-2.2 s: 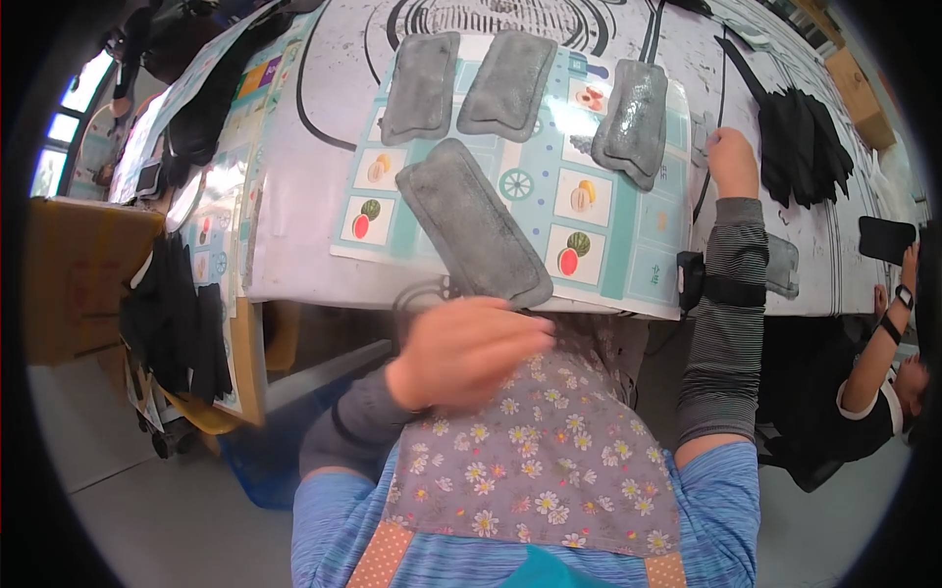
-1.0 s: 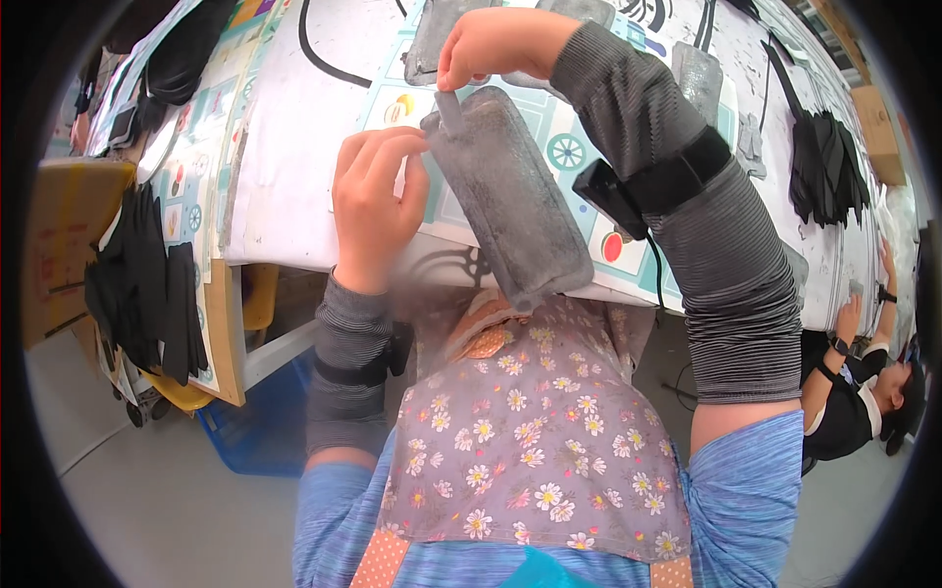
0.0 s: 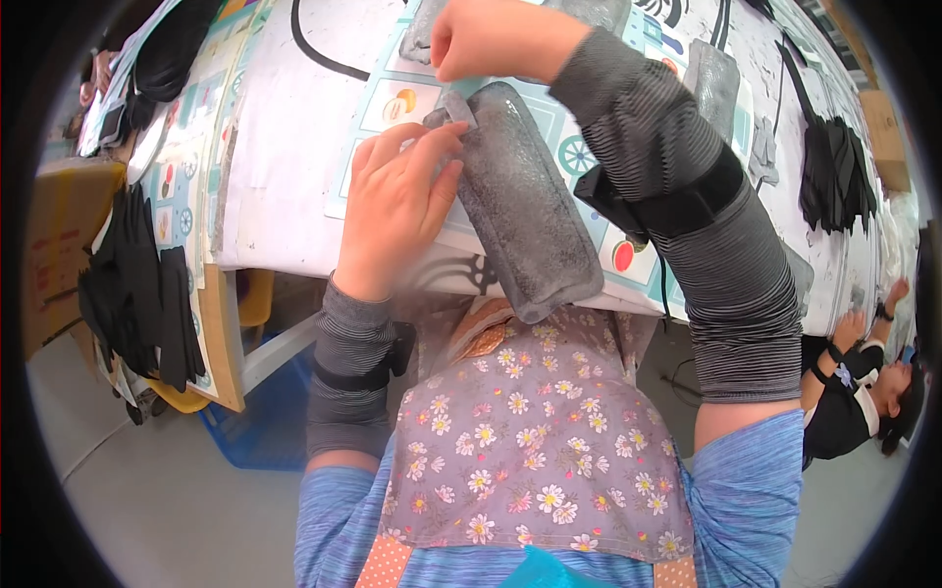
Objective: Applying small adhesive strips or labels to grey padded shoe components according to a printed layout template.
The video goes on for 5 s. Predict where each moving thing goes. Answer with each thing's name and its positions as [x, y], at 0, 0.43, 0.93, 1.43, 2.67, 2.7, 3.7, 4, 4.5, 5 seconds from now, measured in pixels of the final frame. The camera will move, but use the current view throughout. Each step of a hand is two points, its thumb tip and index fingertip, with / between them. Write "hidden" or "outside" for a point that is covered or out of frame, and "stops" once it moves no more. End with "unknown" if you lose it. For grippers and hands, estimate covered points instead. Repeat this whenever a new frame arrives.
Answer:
small grey strip: hidden hidden hidden hidden [705, 185] [663, 214] [681, 298] [661, 312] [636, 278] [667, 294]
left hand: [455, 166]/[462, 138] [462, 170]/[472, 134] [463, 147]/[459, 119] [457, 140]/[444, 117] [537, 250]/[558, 213] [559, 252]/[581, 214] [655, 308]/[682, 272] [650, 311]/[670, 273] [594, 242]/[632, 254] [659, 333]/[658, 261]
right hand: [424, 66]/[449, 59] outside/[478, 20] outside/[758, 42] [818, 76]/[797, 154] [717, 205]/[730, 188] [698, 227]/[717, 215] [653, 354]/[734, 324] [664, 335]/[737, 311] [733, 368]/[743, 314] [719, 350]/[736, 309]

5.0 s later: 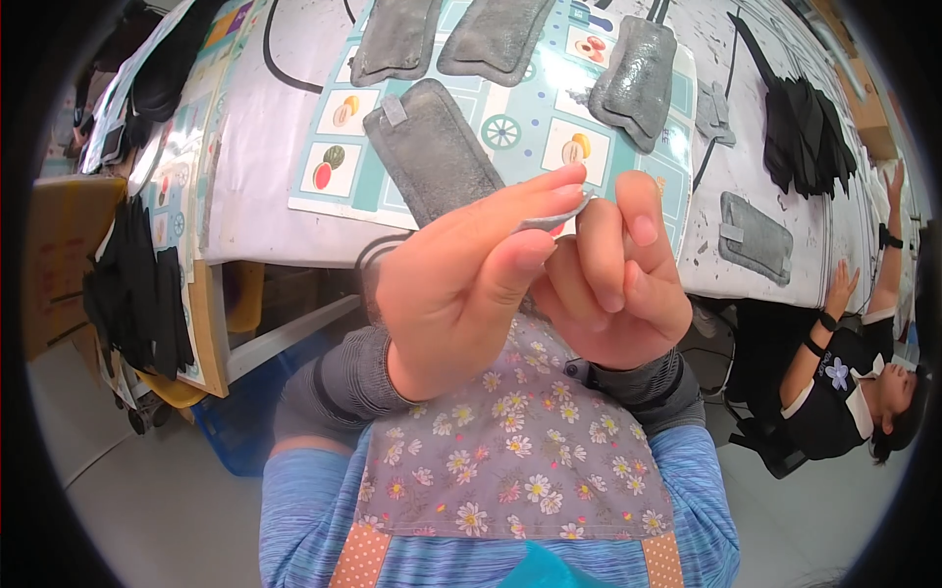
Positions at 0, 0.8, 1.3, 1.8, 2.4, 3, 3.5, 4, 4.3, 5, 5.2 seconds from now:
grey padded shoe component: [437, 159] [437, 159] [437, 159] [437, 159] [443, 179] [445, 179] [446, 179] [446, 177] [447, 176] [453, 183] [482, 204]
small grey strip: [395, 112] [395, 112] [395, 112] [395, 112] [395, 112] [395, 112] [395, 112] [395, 112] [395, 112] [394, 113] [408, 139]
small grey strip: [553, 219] [500, 239] [473, 210] [540, 252] [489, 283] [486, 267] [484, 266] [481, 259] [482, 259] [502, 257] [544, 278]
left hand: [524, 243]/[556, 198] [411, 233]/[517, 222] [389, 196]/[481, 188] [369, 262]/[395, 224] [444, 287]/[453, 272] [457, 297]/[468, 263] [460, 284]/[472, 258] [459, 280]/[474, 255] [463, 278]/[479, 249] [381, 234]/[383, 217] [380, 227]/[380, 208]
right hand: [633, 278]/[647, 231] [650, 234]/[660, 202] [554, 235]/[569, 190] [530, 284]/[536, 268] [515, 317]/[499, 302] [517, 305]/[503, 291] [514, 303]/[500, 290] [507, 296]/[489, 278] [507, 292]/[491, 273] [515, 285]/[513, 267] [562, 304]/[560, 285]

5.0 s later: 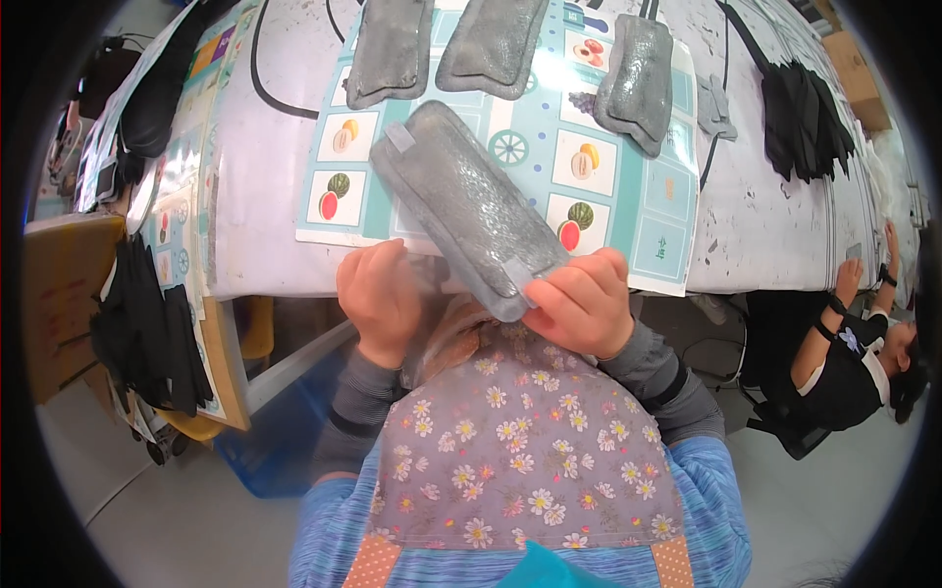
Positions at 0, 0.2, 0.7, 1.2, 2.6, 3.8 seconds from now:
grey padded shoe component: [468, 209] [501, 228] [690, 238] [829, 191] stops
grey padded shoe component: [390, 49] [390, 49] [390, 49] [390, 49] [390, 49] [333, 168]
grey padded shoe component: [492, 41] [492, 41] [492, 41] [492, 41] [492, 41] [378, 68]
grey padded shoe component: [636, 82] [636, 82] [636, 82] [636, 82] [636, 82] outside
teal fruit-print sheet: [508, 147] [508, 147] [508, 147] [508, 147] [495, 154] [476, 114]
small grey strip: [399, 138] [417, 166] [624, 256] [801, 195] stops
small grey strip: [520, 275] [563, 293] hidden hidden hidden hidden
small grey strip: hidden hidden hidden hidden [704, 120] [667, 56]
left hand: [394, 260]/[395, 242] [393, 251]/[391, 232] [350, 225]/[351, 198] [353, 221]/[353, 196] [458, 270]/[459, 240] [510, 318]/[527, 302]
right hand: [534, 300]/[532, 285] [581, 316]/[579, 299] [763, 251]/[764, 231] [835, 264]/[838, 246] [715, 136]/[713, 129] [673, 75]/[666, 72]

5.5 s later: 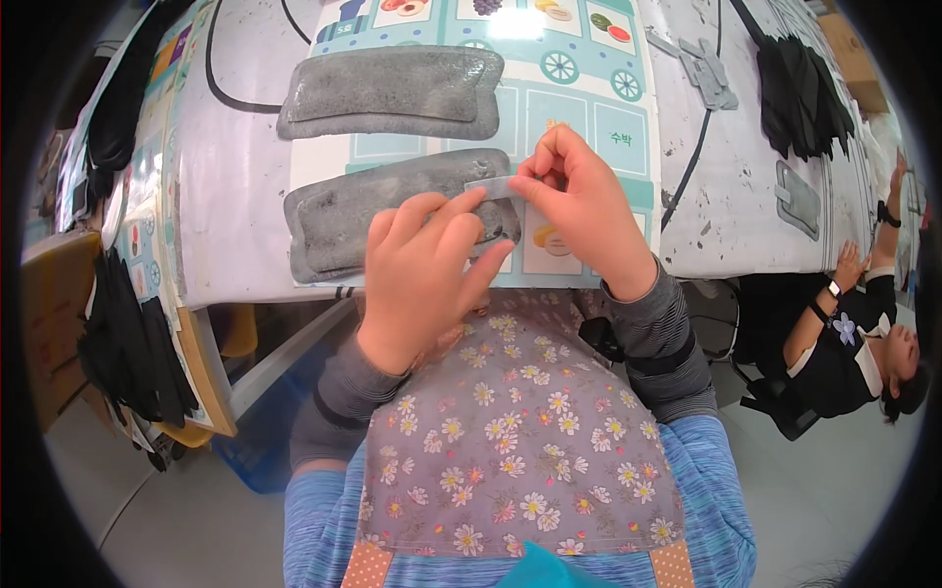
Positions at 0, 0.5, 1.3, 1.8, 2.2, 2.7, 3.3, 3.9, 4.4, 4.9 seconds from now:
small grey strip: hidden hidden hidden [716, 96] [609, 37] [299, 218] [304, 222] [318, 213] [312, 208] [310, 221]
left hand: [494, 246]/[471, 239] [505, 229]/[495, 200] [364, 279]/[362, 259] [246, 241]/[250, 230] [256, 243]/[257, 229] [272, 253]/[260, 242] [278, 250]/[282, 240] [300, 233]/[300, 221] [298, 240]/[295, 221] [287, 246]/[297, 224]
right hand: [515, 184]/[541, 176] [523, 183]/[542, 170] [705, 87]/[715, 91] [725, 93]/[725, 83] [634, 48]/[628, 43] [305, 203]/[310, 195] [312, 206]/[314, 188] [335, 210]/[324, 203] [352, 223]/[330, 213] [352, 229]/[336, 219]

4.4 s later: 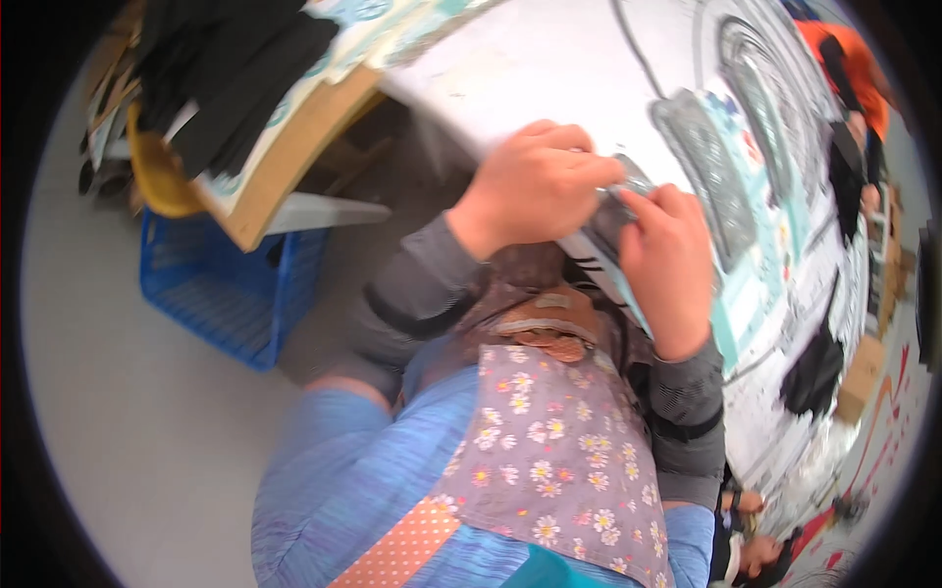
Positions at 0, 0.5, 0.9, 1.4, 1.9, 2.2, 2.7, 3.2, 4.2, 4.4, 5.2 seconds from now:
grey padded shoe component: [614, 220] [614, 220] [614, 220] [614, 220] [614, 220] [626, 242] [629, 242] [641, 234] [623, 245] [624, 246] [634, 248]
small grey strip: [707, 299] [707, 299] [707, 299] [707, 299] [704, 297] [713, 303] [725, 301] [755, 283] [715, 303] [715, 301] [726, 308]
small grey strip: [630, 187] [616, 188] [622, 194] [614, 187] [602, 181] [589, 178] [615, 188] [640, 193] [606, 190] [602, 191] [616, 197]
left hand: [585, 183]/[611, 176] [578, 176]/[608, 178] [576, 186]/[617, 188] [571, 183]/[613, 186] [561, 175]/[600, 178] [529, 165]/[566, 155] [531, 146]/[564, 136] stops
right hand: [638, 228]/[629, 202] [631, 230]/[628, 211] [626, 229]/[623, 221] [713, 321]/[714, 318] [699, 305]/[698, 308] [703, 308]/[702, 310] [706, 295]/[704, 262] [757, 279]/[722, 261] [701, 293]/[700, 272] [706, 297]/[701, 274] [747, 290]/[723, 278]

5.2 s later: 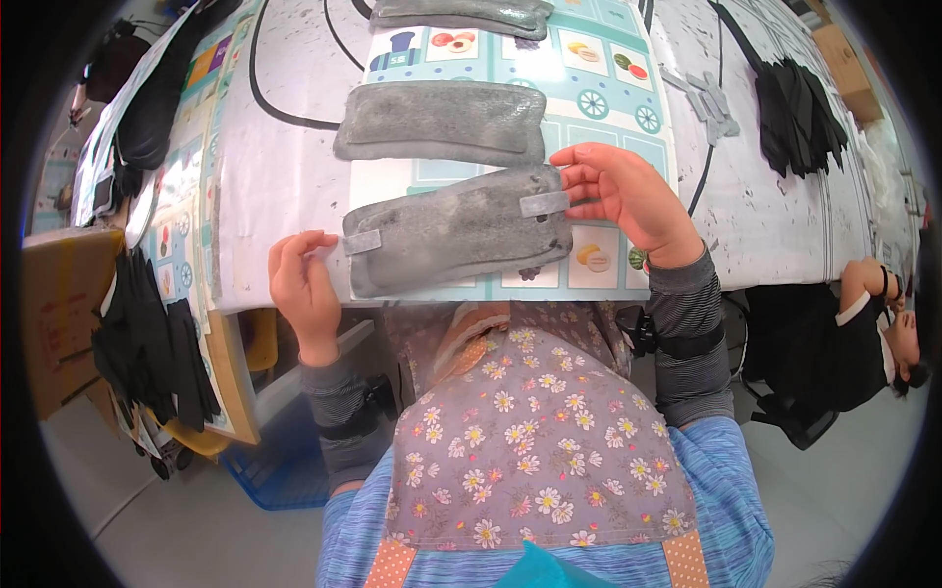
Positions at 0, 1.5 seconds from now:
grey padded shoe component: [456, 229] [822, 180]
right hand: [574, 150]/[551, 164] [825, 257]/[823, 241]

